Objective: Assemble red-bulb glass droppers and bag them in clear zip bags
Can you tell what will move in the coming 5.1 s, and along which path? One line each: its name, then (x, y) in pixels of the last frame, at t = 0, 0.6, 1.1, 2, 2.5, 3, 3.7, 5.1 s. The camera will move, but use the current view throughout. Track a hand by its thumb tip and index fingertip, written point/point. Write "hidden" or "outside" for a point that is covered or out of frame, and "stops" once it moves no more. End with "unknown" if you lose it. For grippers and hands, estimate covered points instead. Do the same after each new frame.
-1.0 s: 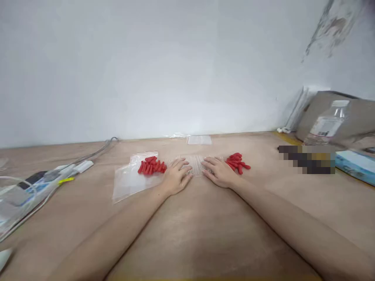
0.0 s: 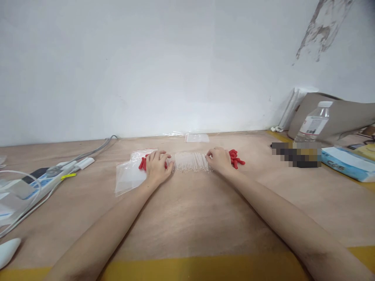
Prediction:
red rubber bulb: hidden hidden hidden (174, 156) (186, 163) (187, 163) (190, 171) (192, 171)
clear glass dropper tube: hidden hidden hidden (210, 159) (201, 161) (197, 165) (198, 170) (197, 170)
left hand: (171, 160)/(169, 157) (164, 158)/(161, 155) (166, 156)/(161, 156) (179, 155)/(177, 153) (189, 165)/(190, 159) (189, 165)/(191, 164) (193, 173)/(194, 173) (194, 173)/(196, 171)
right hand: (207, 156)/(208, 158) (205, 160)/(209, 164) (209, 160)/(207, 160) (212, 161)/(208, 159) (203, 162)/(200, 163) (201, 167)/(198, 166) (203, 170)/(198, 170) (199, 172)/(196, 173)

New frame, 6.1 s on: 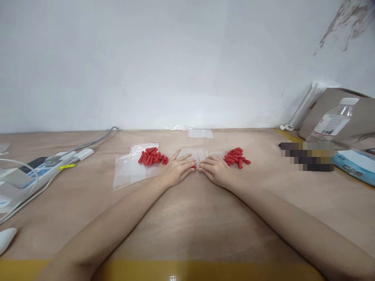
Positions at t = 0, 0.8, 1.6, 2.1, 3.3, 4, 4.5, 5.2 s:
red rubber bulb: (193, 166) (198, 149) stops
red rubber bulb: hidden hidden hidden (166, 161) (192, 162) (190, 165) (192, 169) (192, 170)
clear glass dropper tube: hidden hidden hidden (205, 150) (202, 162) (199, 165) (200, 168) (198, 170)
left hand: (194, 170)/(198, 163) (189, 168)/(191, 160) (183, 159)/(183, 154) (167, 154)/(165, 153) (194, 165)/(191, 161) (194, 166)/(196, 165) (195, 169)/(196, 169) (194, 173)/(196, 170)
right hand: (201, 169)/(199, 169) (197, 153)/(197, 153) (206, 151)/(209, 150) (202, 152)/(208, 156) (207, 165)/(202, 161) (203, 168)/(197, 164) (206, 169)/(199, 167) (203, 171)/(199, 171)

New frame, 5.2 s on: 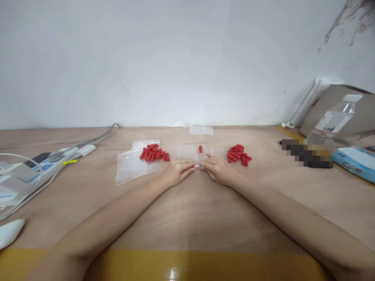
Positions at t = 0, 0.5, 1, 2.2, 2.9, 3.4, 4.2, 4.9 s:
red rubber bulb: (193, 166) (192, 163) (200, 144) (199, 148) stops
clear glass dropper tube: (198, 166) (198, 163) hidden (200, 157) stops
red rubber bulb: hidden hidden (163, 152) (191, 168) (190, 160) (190, 161) (192, 167) (193, 170)
clear glass dropper tube: hidden hidden hidden (206, 142) (202, 160) (200, 163) (200, 167) (198, 170)
left hand: (194, 169)/(197, 167) (195, 166)/(196, 162) (169, 154)/(166, 154) (188, 170)/(191, 170) (191, 163)/(192, 162) (194, 164)/(196, 163) (195, 169)/(196, 169) (196, 173)/(198, 170)
right hand: (204, 167)/(199, 168) (201, 165)/(200, 165) (202, 148)/(202, 145) (209, 147)/(210, 149) (211, 163)/(206, 162) (206, 166)/(203, 167) (205, 168)/(202, 167) (200, 172)/(200, 176)

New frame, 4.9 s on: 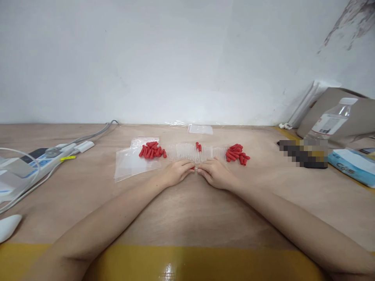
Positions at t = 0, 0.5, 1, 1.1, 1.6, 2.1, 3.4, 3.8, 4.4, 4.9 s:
red rubber bulb: (193, 168) (202, 143) (202, 143) (200, 143) (199, 143) (201, 147) stops
clear glass dropper tube: (197, 168) (205, 148) hidden hidden hidden (202, 156) stops
red rubber bulb: hidden hidden (162, 151) (162, 151) (162, 151) (164, 155) (188, 155) (190, 160) (190, 165) (191, 168)
clear glass dropper tube: hidden hidden hidden hidden hidden hidden (205, 148) (202, 159) (200, 165) (199, 168)
left hand: (195, 171)/(197, 168) (168, 149)/(167, 147) (168, 151)/(166, 152) (168, 152)/(165, 152) (167, 151)/(166, 153) (163, 150)/(162, 158) (185, 158)/(190, 152) (188, 164)/(193, 161) (194, 167)/(195, 168) (194, 170)/(194, 172)
right hand: (199, 170)/(198, 174) (203, 147)/(202, 144) (199, 149)/(198, 151) (198, 150)/(198, 150) (197, 149)/(195, 149) (204, 150)/(207, 153) (211, 154)/(206, 149) (210, 162)/(207, 162) (206, 167)/(204, 168) (205, 168)/(204, 169)

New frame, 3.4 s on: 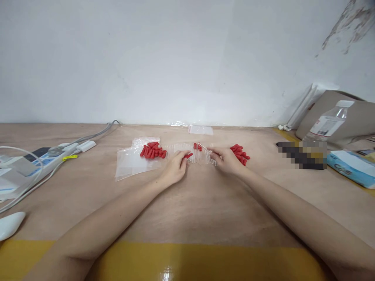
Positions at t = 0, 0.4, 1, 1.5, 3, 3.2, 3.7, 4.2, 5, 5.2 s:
red rubber bulb: (189, 155) (191, 160) (191, 165) (192, 168) (194, 164) (203, 148) (201, 144) stops
clear glass dropper tube: (206, 148) (202, 159) (200, 166) (199, 168) (202, 164) (210, 152) hidden hidden hidden hidden
left hand: (185, 158)/(190, 152) (188, 164)/(193, 161) (194, 167)/(196, 168) (195, 170)/(194, 172) (190, 168)/(191, 156) (188, 167)/(189, 155) (188, 167)/(189, 159) (175, 153)/(175, 149) (167, 152)/(168, 152) (175, 149)/(177, 146)
right hand: (211, 154)/(206, 150) (210, 163)/(207, 162) (206, 168)/(204, 168) (205, 168)/(204, 169) (207, 167)/(201, 166) (212, 153)/(210, 154) (203, 152)/(202, 152) (198, 151)/(198, 154) (200, 146)/(203, 150) (207, 151)/(207, 154)

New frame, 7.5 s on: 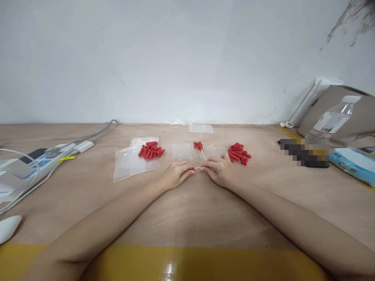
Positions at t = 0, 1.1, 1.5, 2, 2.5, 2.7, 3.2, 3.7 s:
red rubber bulb: (192, 169) (191, 169) (191, 160) (198, 145) (201, 146) stops
clear glass dropper tube: (199, 168) (198, 169) (201, 162) (202, 158) (203, 155) stops
red rubber bulb: hidden hidden hidden hidden hidden hidden (156, 145) (170, 141)
left hand: (194, 171)/(195, 172) (194, 173)/(196, 171) (190, 168)/(191, 156) (185, 165)/(185, 157) (186, 165)/(185, 157) (186, 166)/(185, 158) (159, 145)/(157, 147) (166, 143)/(169, 140)
right hand: (202, 167)/(202, 168) (202, 170)/(198, 170) (205, 163)/(205, 165) (195, 149)/(198, 147) (209, 151)/(211, 151) (206, 152)/(210, 151) (205, 149)/(209, 150) (210, 157)/(207, 155)

